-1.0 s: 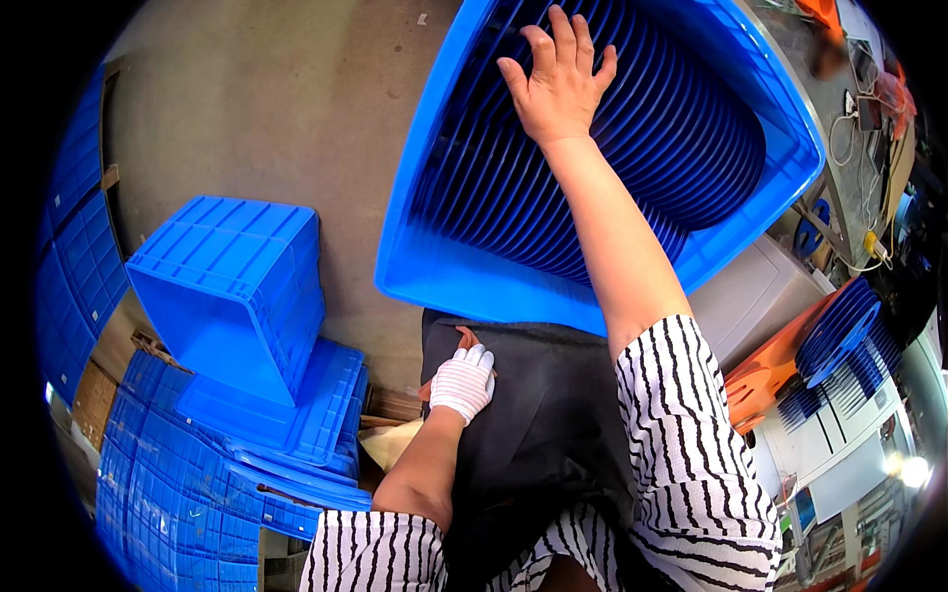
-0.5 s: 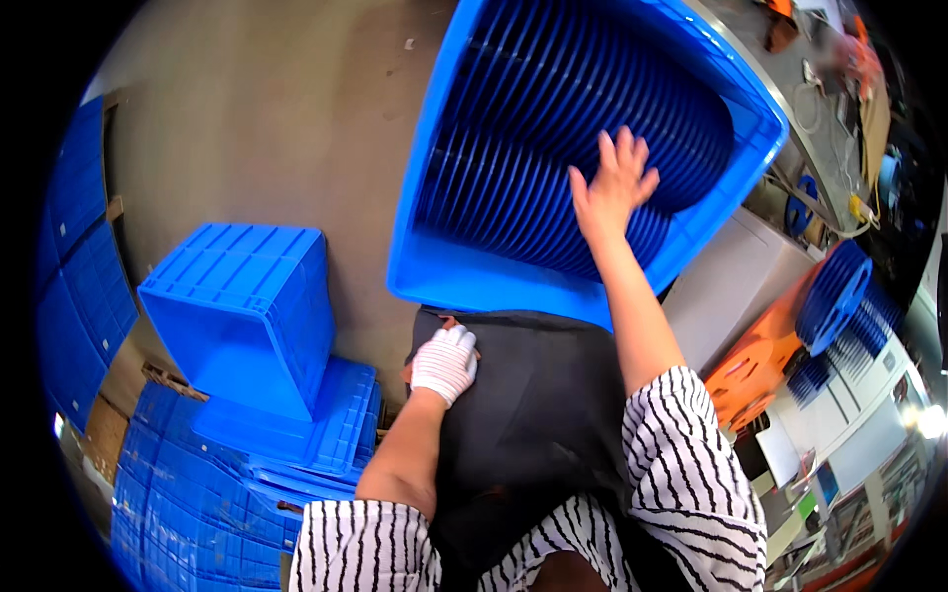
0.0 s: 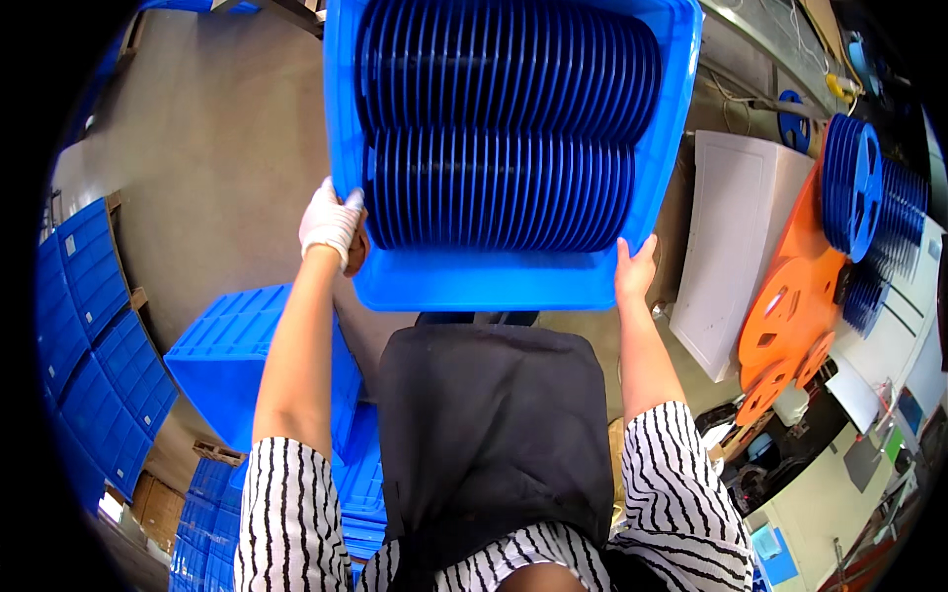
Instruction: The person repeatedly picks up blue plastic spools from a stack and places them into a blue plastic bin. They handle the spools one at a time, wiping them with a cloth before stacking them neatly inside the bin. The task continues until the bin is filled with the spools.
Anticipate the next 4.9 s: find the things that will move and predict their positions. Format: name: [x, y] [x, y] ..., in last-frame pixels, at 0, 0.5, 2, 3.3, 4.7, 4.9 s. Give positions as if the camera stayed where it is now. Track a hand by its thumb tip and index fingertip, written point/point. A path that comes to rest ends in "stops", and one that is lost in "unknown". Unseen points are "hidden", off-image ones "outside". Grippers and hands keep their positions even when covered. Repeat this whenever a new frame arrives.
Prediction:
blue plastic bin filled with spools: [504, 148] [515, 226] [533, 200] stops
brown wiping cloth: [357, 252] [379, 323] [133, 178] hidden hidden hidden
left hand: [359, 191]/[340, 182] [383, 269]/[370, 263] [107, 159]/[117, 149] outside outside outside
right hand: [622, 240]/[647, 233] [610, 311]/[627, 306] [394, 245]/[415, 232] outside outside outside

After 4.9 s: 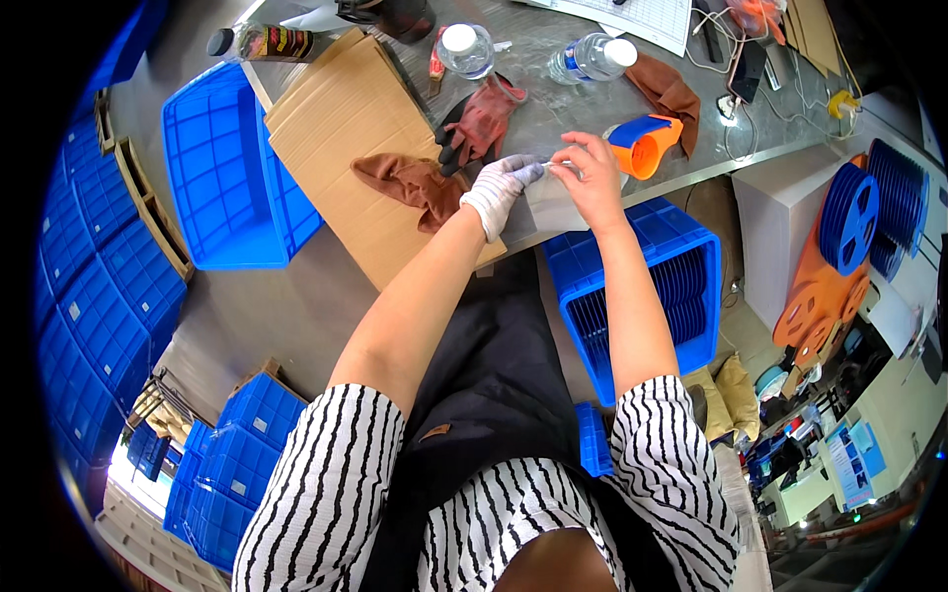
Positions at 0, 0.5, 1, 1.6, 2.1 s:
white paper label sheet: [552, 195] [557, 176] stops
stack of large cardboard sheets: [369, 154] [369, 154] [375, 171] [381, 186] [384, 162]
left hand: [541, 168]/[542, 164] [503, 175]/[494, 152] [388, 252]/[358, 250] [363, 270]/[352, 253] [385, 244]/[366, 235]
right hand: [554, 169]/[559, 161] [522, 251]/[541, 215] [475, 254]/[507, 204] [489, 240]/[537, 195] [473, 237]/[513, 191]

